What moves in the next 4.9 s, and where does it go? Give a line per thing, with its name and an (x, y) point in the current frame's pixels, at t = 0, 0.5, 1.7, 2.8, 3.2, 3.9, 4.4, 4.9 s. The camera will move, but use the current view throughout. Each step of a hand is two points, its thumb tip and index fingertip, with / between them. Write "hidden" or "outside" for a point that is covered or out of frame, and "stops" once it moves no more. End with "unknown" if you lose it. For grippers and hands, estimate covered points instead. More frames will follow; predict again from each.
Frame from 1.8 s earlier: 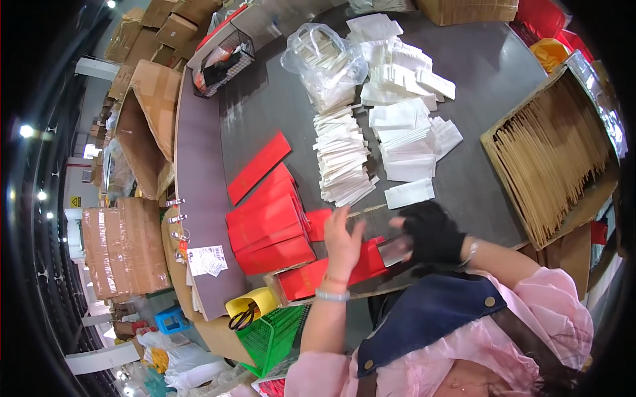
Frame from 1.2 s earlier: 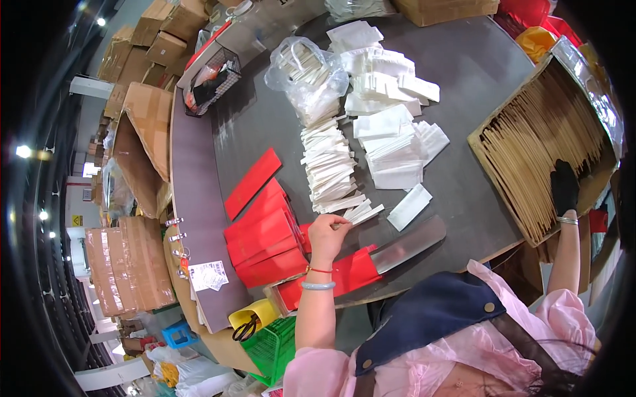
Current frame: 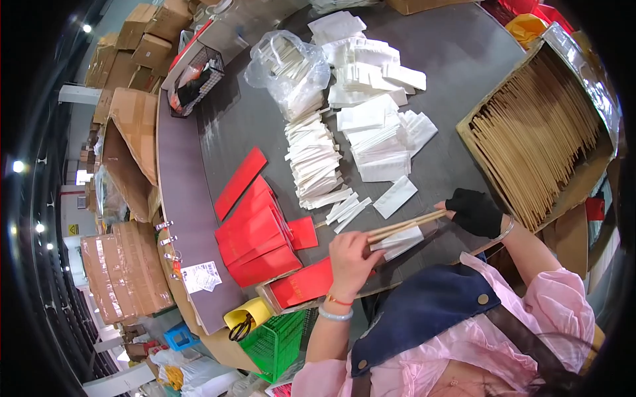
long metal scoop guide: (409, 236) (420, 223) (407, 237) (405, 242) (405, 242) (408, 226) (420, 232) (403, 240)
red paper sleeve: (323, 277) (326, 277) (258, 271) (258, 271) (258, 271) (258, 271) hidden hidden
red paper sleeve: hidden hidden (318, 275) (318, 282) (320, 278) (309, 267) (264, 250) (264, 250)
pair of wooden chopsticks: (404, 226) (397, 241) hidden hidden hidden hidden hidden hidden
pair of wooden chopsticks: hidden hidden hidden (518, 129) (397, 237) hidden hidden hidden
folded white napkin: (396, 197) (396, 197) (396, 197) (403, 227) (392, 247) hidden hidden hidden
left hand: (381, 256)/(373, 239) (390, 263)/(377, 231) (369, 256)/(338, 236) (389, 242)/(382, 235) (377, 269)/(364, 242) (357, 262)/(359, 248) (369, 257)/(332, 240) (360, 222)/(354, 214)
right hand: (449, 215)/(441, 208) (410, 235)/(409, 227) (391, 268)/(385, 236) (542, 156)/(544, 144) (428, 227)/(423, 221) (419, 250)/(407, 219) (429, 246)/(422, 215) (439, 211)/(436, 183)

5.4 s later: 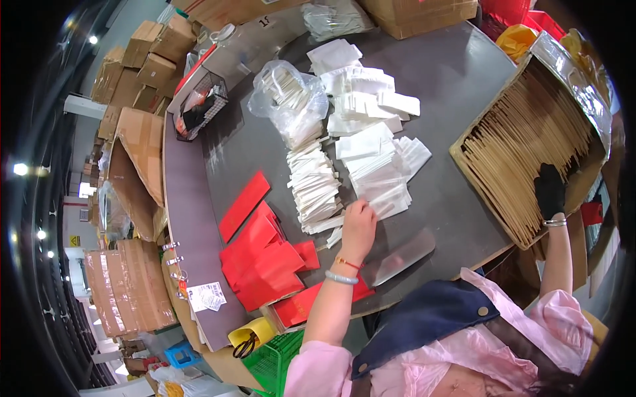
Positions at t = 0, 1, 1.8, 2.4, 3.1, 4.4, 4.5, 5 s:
long metal scoop guide: (401, 257) (401, 257) (422, 226) (402, 257) stops
red paper sleeve: (320, 298) (325, 294) (268, 262) (267, 271) stops
pair of wooden chopsticks: hidden hidden hidden hidden hidden (530, 132) (528, 132) (495, 141)
folded white napkin: (386, 201) (391, 264) hidden hidden hidden hidden hidden hidden
thin white toothpick packet: hidden hidden hidden (346, 225) (358, 215) (335, 225) (336, 225) (360, 210)
left hand: (373, 217)/(371, 214) (384, 284)/(372, 258) (311, 262)/(310, 250) (370, 272)/(339, 254) (354, 229)/(351, 228) (330, 228)/(323, 225) (331, 227)/(325, 225) (363, 218)/(359, 215)
right hand: (539, 177)/(541, 168) (420, 256)/(416, 249) (430, 248)/(430, 215) (392, 282)/(385, 252) (545, 175)/(546, 164) (545, 171)/(549, 164) (543, 172)/(547, 165) (517, 180)/(518, 175)

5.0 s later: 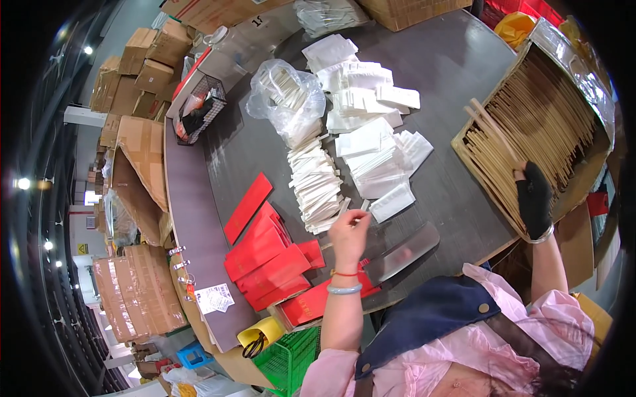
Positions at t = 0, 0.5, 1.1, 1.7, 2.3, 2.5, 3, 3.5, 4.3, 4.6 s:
long metal scoop guide: (405, 253) (405, 253) (405, 253) (412, 229) (412, 254) (392, 266) (407, 251) stops
red paper sleeve: (326, 296) (326, 296) (332, 295) (302, 271) (278, 273) stops
pair of wooden chopsticks: (495, 134) (438, 197) (401, 254) hidden hidden hidden hidden hidden hidden hidden
folded white napkin: (393, 202) (393, 217) (397, 258) hidden hidden hidden hidden hidden hidden hidden
folded white napkin: hidden hidden (394, 202) (394, 202) (394, 202) (394, 202) (393, 198) (400, 231) (407, 248) hidden
left hand: (365, 217)/(361, 215) (386, 237)/(378, 236) (392, 281)/(377, 255) (339, 272)/(342, 260) (372, 273)/(333, 260) (370, 258)/(348, 243) (374, 210)/(371, 209) (392, 244)/(386, 237) (395, 272)/(380, 247) (391, 270)/(391, 248)
right hand: (518, 173)/(519, 168) (475, 207)/(473, 201) (429, 241)/(423, 237) (424, 248)/(420, 216) (410, 276)/(403, 246) (399, 277)/(392, 248) (549, 166)/(551, 153) (543, 166)/(548, 152) (421, 237)/(422, 230) (411, 260)/(405, 236)

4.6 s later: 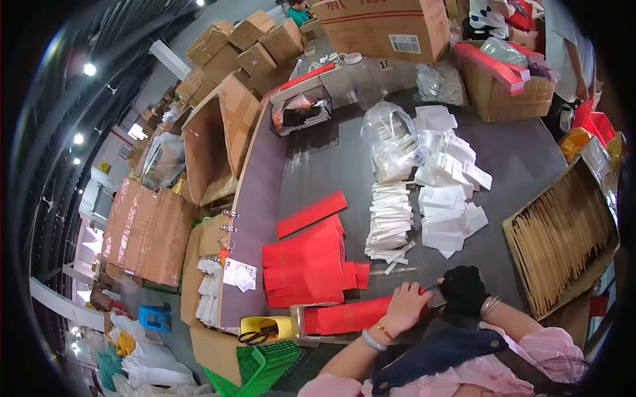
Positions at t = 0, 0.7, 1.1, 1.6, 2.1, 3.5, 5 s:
long metal scoop guide: (441, 296) (455, 294) (424, 307) (438, 302) (438, 302) (438, 302) (453, 295)
red paper sleeve: (369, 314) (317, 277) (317, 277) (317, 277) (317, 277) hidden hidden
red paper sleeve: hidden (354, 315) (355, 315) (355, 314) (355, 314) (399, 306) (310, 288)
small stack of white napkins: hidden hidden (444, 238) (443, 258) stops
left hand: (420, 312)/(429, 292) (404, 307)/(378, 287) (401, 294)/(389, 275) (401, 262)/(396, 259) (424, 272)/(424, 262) (404, 318)/(404, 290) (399, 306)/(378, 288)
right hand: (442, 308)/(444, 286) (461, 306)/(464, 279) (432, 294)/(434, 268) (465, 271)/(464, 247) (562, 266)/(567, 256) (451, 292)/(452, 288) (448, 312)/(454, 286)

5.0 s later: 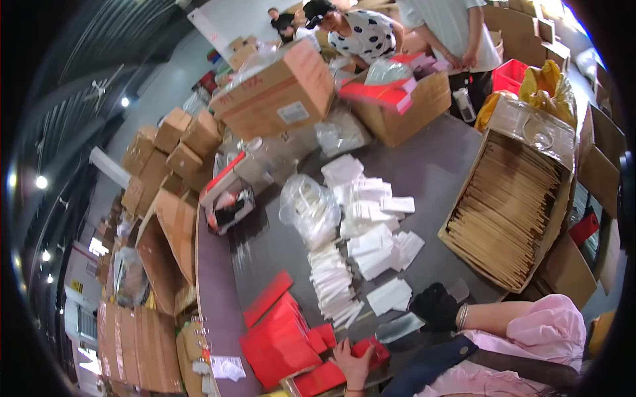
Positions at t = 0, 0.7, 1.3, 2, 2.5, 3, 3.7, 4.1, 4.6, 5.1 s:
long metal scoop guide: (415, 319) (403, 330) (409, 326) (409, 326) (409, 326) (409, 326) (409, 326) (409, 326) (409, 326) (411, 318)
red paper sleeve: (337, 370) (322, 365) (338, 371) (338, 371) (338, 371) (338, 371) (338, 371) (338, 371) (338, 367) (342, 365)
pair of wooden chopsticks: hidden hidden hidden hidden hidden hidden (477, 221) (416, 280) (403, 329) hidden
folded white napkin: hidden hidden hidden hidden hidden hidden (385, 296) (399, 323) (401, 333) hidden
left hand: (374, 347)/(348, 340) (379, 345)/(354, 335) (349, 322)/(346, 321) (343, 293)/(341, 287) (366, 325)/(364, 324) (384, 311)/(377, 302) (381, 309)/(375, 303) (388, 333)/(382, 329) (393, 354)/(378, 333) (390, 346)/(390, 331)
right hand: (421, 333)/(415, 309) (400, 353)/(385, 331) (428, 133)/(424, 102) (420, 82)/(420, 77) (460, 184)/(446, 161) (510, 241)/(512, 229) (490, 248)/(490, 247) (445, 287)/(440, 284) (425, 316)/(420, 314) (415, 334)/(404, 316)

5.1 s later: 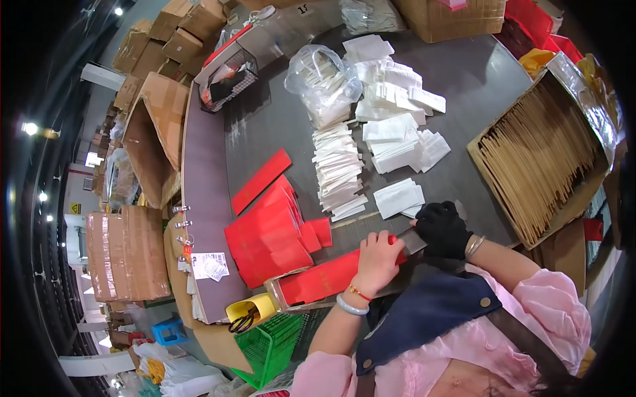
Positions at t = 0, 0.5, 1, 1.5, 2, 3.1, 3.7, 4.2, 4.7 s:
long metal scoop guide: (425, 233) (430, 230) (394, 251) (414, 240) (414, 240) (414, 240) (428, 225) (430, 227) (415, 241)
red paper sleeve: (340, 272) (276, 263) (276, 263) (276, 263) (276, 263) (276, 263) (276, 263) hidden hidden
red paper sleeve: hidden (331, 275) (326, 275) (329, 275) (329, 275) (333, 276) (340, 270) (281, 257) (281, 257)
pair of wooden chopsticks: hidden hidden hidden hidden (489, 171) (415, 246) hidden hidden hidden
left hand: (394, 259)/(398, 241) (377, 258)/(347, 239) (367, 235)/(350, 218) (351, 219)/(347, 218) (355, 218)/(352, 215) (385, 271)/(376, 245) (392, 258)/(396, 237) (364, 253)/(338, 234) (378, 254)/(349, 234)
right hand: (422, 253)/(416, 228) (436, 245)/(435, 215) (409, 253)/(401, 225) (462, 215)/(461, 200) (503, 199)/(504, 186) (454, 232)/(448, 228) (405, 259)/(403, 234) (435, 246)/(432, 217) (397, 270)/(387, 241)

